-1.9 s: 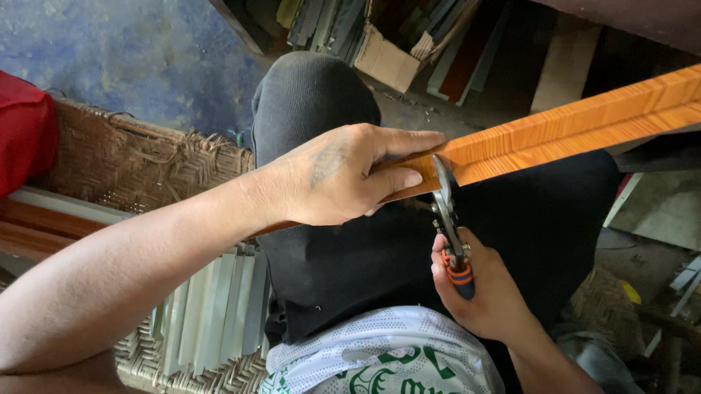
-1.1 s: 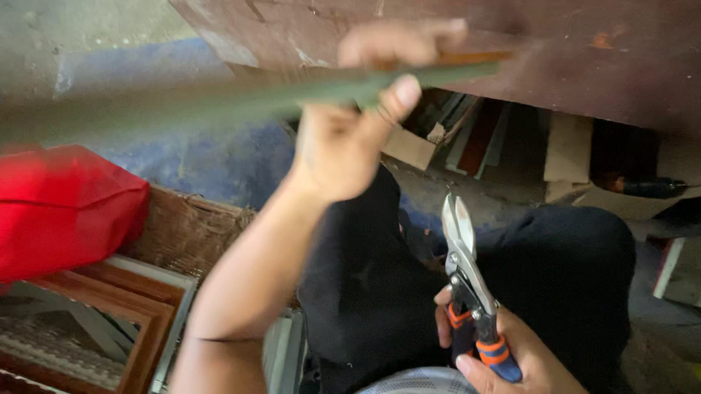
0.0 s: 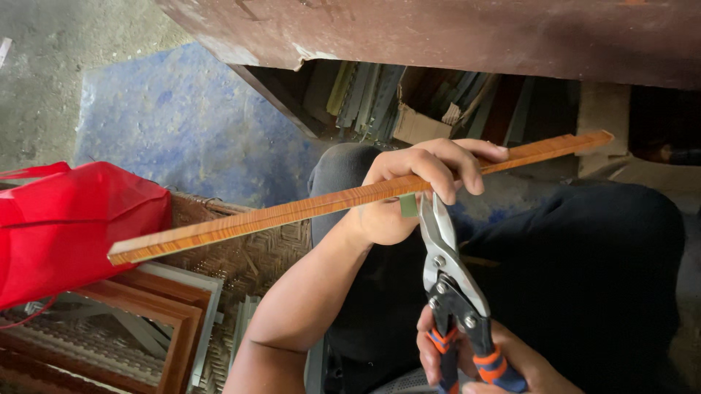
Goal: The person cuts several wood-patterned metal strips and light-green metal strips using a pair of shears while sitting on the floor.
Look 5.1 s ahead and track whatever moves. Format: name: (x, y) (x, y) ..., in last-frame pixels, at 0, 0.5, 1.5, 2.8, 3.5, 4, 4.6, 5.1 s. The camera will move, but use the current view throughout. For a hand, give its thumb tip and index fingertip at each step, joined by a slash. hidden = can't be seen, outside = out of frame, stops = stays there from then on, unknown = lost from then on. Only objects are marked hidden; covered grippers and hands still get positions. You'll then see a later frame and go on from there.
metal shears with orange and blue handles: (453, 295) (493, 285) (526, 238) (452, 297) (450, 288) (450, 286) (449, 279) (504, 270)
wood-patterned metal strip with green back: (367, 194) (364, 140) (450, 155) (392, 192) (392, 197) (391, 198) (394, 197) (406, 72)
left hand: (451, 198)/(447, 200) (466, 178)/(465, 161) (476, 230)/(499, 163) (457, 198)/(463, 197) (469, 217)/(467, 210) (466, 217)/(466, 210) (460, 204)/(466, 206) (433, 103)/(451, 53)
right hand: (464, 352)/(423, 323) (479, 360)/(464, 292) (520, 271)/(538, 227) (447, 378)/(421, 326) (441, 366)/(422, 324) (439, 361)/(421, 327) (427, 337)/(420, 312) (491, 350)/(475, 276)

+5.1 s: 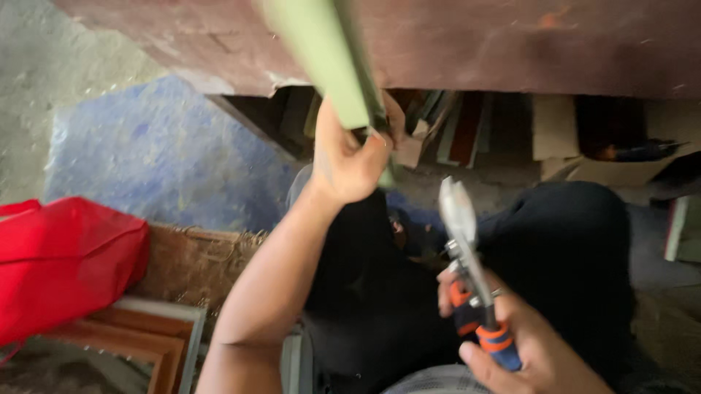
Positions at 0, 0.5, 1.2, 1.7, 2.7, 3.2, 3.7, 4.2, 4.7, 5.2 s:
metal shears with orange and blue handles: (469, 276) (617, 219) (485, 296) (445, 287) (438, 276) (489, 232) (494, 221) (492, 220) (482, 240) (443, 235)
wood-patterned metal strip with green back: (353, 104) (537, 136) (385, 217) (418, 203) (408, 190) (271, 43) hidden hidden hidden hidden
short wood-patterned metal strip: hidden hidden hidden hidden hidden hidden hidden outside (391, 102) (415, 137)
left hand: (381, 128)/(389, 85) (459, 166)/(523, 84) (403, 229)/(437, 171) (389, 230)/(433, 184) (374, 220)/(417, 173) (262, 148)/(231, 64) outside outside (401, 103)/(407, 70) (454, 135)/(416, 134)
right hand: (465, 356)/(444, 285) (549, 284)/(559, 218) (484, 367)/(463, 294) (453, 362)/(436, 321) (439, 328)/(436, 314) (480, 258)/(468, 238) (489, 253)/(475, 238) (491, 255)/(475, 238) (474, 314)/(447, 260) (442, 314)/(416, 261)

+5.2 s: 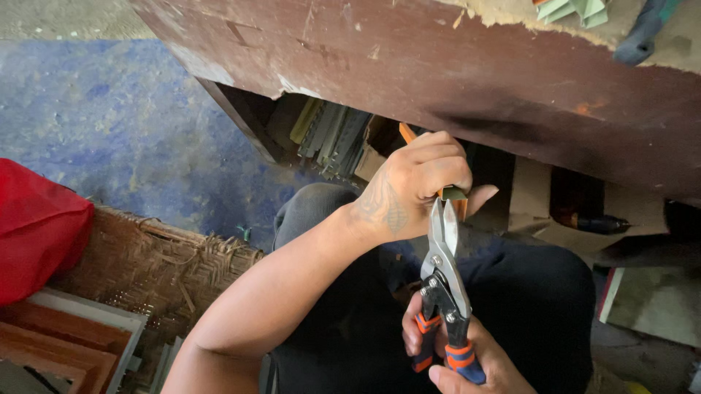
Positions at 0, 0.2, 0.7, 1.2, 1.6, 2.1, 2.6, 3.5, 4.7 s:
metal shears with orange and blue handles: (445, 289) (444, 287) (445, 287) (442, 283) (442, 283) (442, 283) (441, 281) (429, 236) (423, 247)
short wood-patterned metal strip: (450, 192) (452, 196) (453, 199) (452, 198) (454, 199) (453, 196) (452, 195) outside outside
left hand: (490, 199)/(454, 190) (492, 198)/(454, 194) (493, 201)/(456, 196) (487, 198)/(453, 195) (486, 196)/(452, 195) (483, 193)/(453, 193) (482, 192)/(453, 192) outside (237, 342)/(194, 320)
right hand: (433, 377)/(409, 308) (432, 372)/(413, 307) (424, 367)/(413, 317) (419, 351)/(411, 317) (421, 351)/(412, 314) (421, 352)/(411, 318) (419, 355)/(409, 317) (432, 274)/(439, 253) (436, 271)/(444, 248)

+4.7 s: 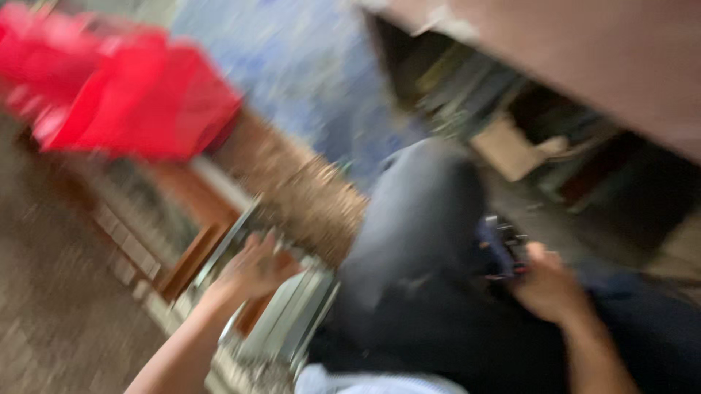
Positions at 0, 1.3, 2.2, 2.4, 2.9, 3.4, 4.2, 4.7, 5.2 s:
metal shears with orange and blue handles: (504, 246) (515, 235) (599, 331) (587, 343) (554, 345) (572, 367) (558, 362) (557, 360) (557, 355)
short wood-patterned metal strip: (261, 301) hidden hidden hidden hidden (301, 273) stops
long wood-patterned metal strip with green back: hidden outside outside (634, 323) (616, 278) (601, 233) (565, 247) stops
left hand: (302, 268)/(272, 236) outside (390, 291)/(373, 258) (477, 278)/(474, 230) (523, 294)/(581, 268) (541, 239)/(549, 236) (535, 246)/(549, 241) stops
right hand: (511, 275)/(528, 255) (510, 280)/(520, 265) (563, 382)/(565, 336) (548, 383)/(553, 340) outside/(531, 332) outside/(552, 345) outside/(535, 335) outside/(535, 338) outside/(528, 337)

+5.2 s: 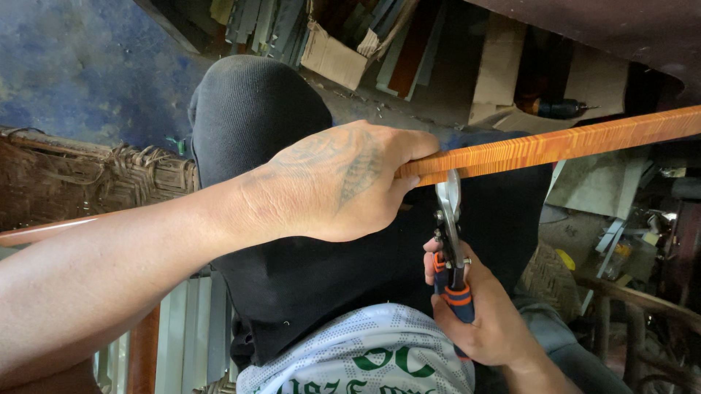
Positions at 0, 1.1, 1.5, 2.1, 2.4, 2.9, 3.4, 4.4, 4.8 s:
metal shears with orange and blue handles: (452, 254) (440, 254) (438, 254) (437, 255) (437, 253) (434, 237) (434, 243) (446, 227) (431, 248)
long wood-patterned metal strip with green back: (438, 165) (432, 158) (428, 163) (426, 164) (427, 163) (429, 158) (425, 148) (425, 140) (427, 167)
left hand: (414, 177)/(421, 168) (411, 169)/(394, 167) (416, 172)/(395, 174) (415, 173)/(399, 173) (414, 174)/(401, 173) (411, 174)/(399, 166) (397, 167)/(386, 149) (394, 162)/(434, 142) (393, 177)/(422, 141)
right hand: (435, 303)/(427, 250) (431, 312)/(422, 242) (428, 313)/(416, 241) (427, 309)/(416, 244) (425, 306)/(415, 245) (413, 269)/(416, 251) (416, 288)/(417, 231) (449, 258)/(449, 220) (430, 308)/(407, 244)

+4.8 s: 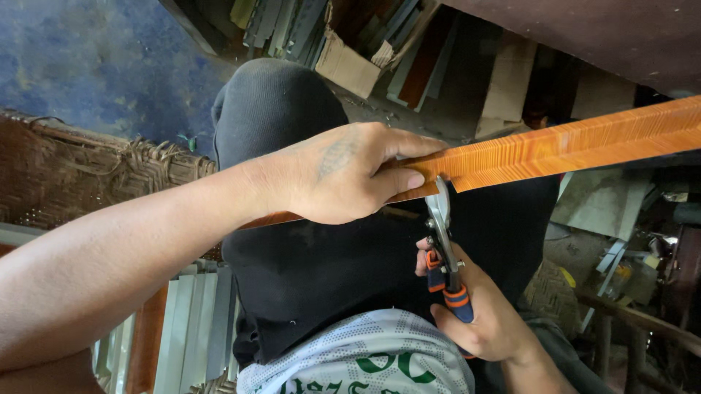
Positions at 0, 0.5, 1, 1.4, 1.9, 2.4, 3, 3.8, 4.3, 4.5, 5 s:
metal shears with orange and blue handles: (445, 254) (441, 247) (439, 247) (437, 242) (438, 236) (453, 222) (389, 242) (368, 239) stops
long wood-patterned metal strip with green back: (449, 171) (445, 173) (446, 172) (446, 173) (453, 160) (439, 138) (415, 100) (395, 121) (393, 127) (392, 127) (391, 102)
left hand: (416, 179)/(445, 146) (418, 182)/(443, 154) (423, 181)/(446, 153) (420, 180)/(449, 157) (448, 179)/(457, 142) outside (456, 123)/(455, 119) (433, 150)/(427, 150) (433, 149)/(425, 155) (438, 147)/(427, 152) (436, 118)/(435, 109)
right hand: (441, 313)/(421, 248) (431, 305)/(415, 247) (428, 304)/(413, 249) (420, 286)/(415, 254) (422, 278)/(421, 250) (426, 255)/(426, 229) (399, 277)/(349, 266) (370, 262)/(333, 267) (357, 327)/(337, 266) (353, 316)/(342, 270) (349, 315)/(337, 260)

